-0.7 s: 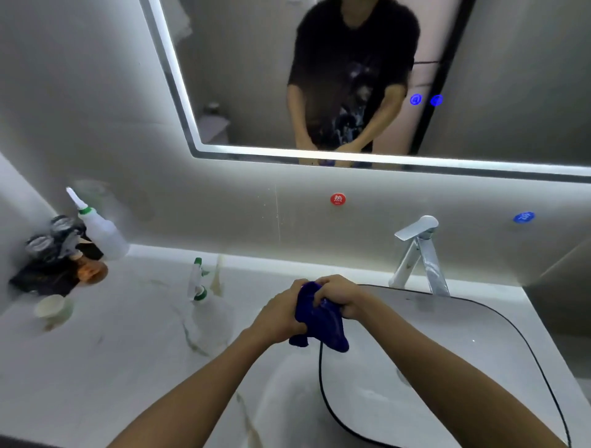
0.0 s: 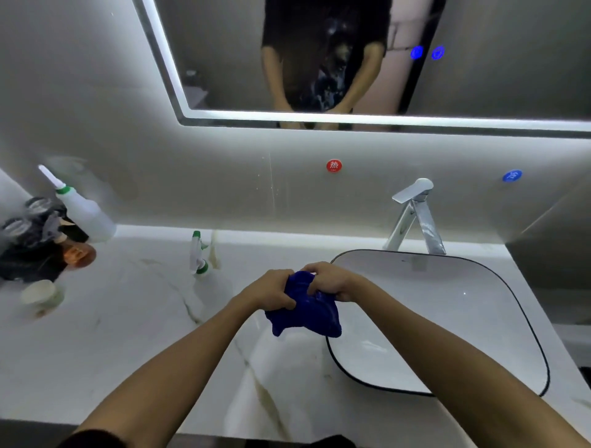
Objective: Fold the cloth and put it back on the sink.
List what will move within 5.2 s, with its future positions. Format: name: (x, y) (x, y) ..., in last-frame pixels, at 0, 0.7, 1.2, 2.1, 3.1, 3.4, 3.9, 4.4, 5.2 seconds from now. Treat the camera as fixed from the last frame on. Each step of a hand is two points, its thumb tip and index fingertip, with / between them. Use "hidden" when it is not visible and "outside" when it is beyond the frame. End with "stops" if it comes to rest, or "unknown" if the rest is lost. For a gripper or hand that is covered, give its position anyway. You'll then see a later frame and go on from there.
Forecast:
blue cloth: (307, 308) (285, 302) (282, 298) (267, 306) (264, 311) (266, 310) (267, 310) (269, 305) (261, 303)
small clear spray bottle with green nozzle: (207, 277) (207, 277) (207, 277) (207, 277) (207, 277) (215, 280) (224, 281) (223, 277) (221, 270)
left hand: (294, 304)/(299, 288) (262, 303)/(275, 286) (256, 299)/(264, 295) (249, 317)/(259, 307) (216, 293)/(187, 288) (227, 272)/(212, 264) (236, 277)/(223, 268) (235, 275)/(222, 263) (236, 279)/(211, 259)
right hand: (312, 295)/(298, 284) (306, 294)/(303, 295) (301, 291)/(298, 295) (291, 334)/(284, 324) (267, 337)/(272, 306) (271, 330)/(275, 303) (261, 330)/(272, 299) (256, 325)/(254, 296) (251, 310)/(261, 285)

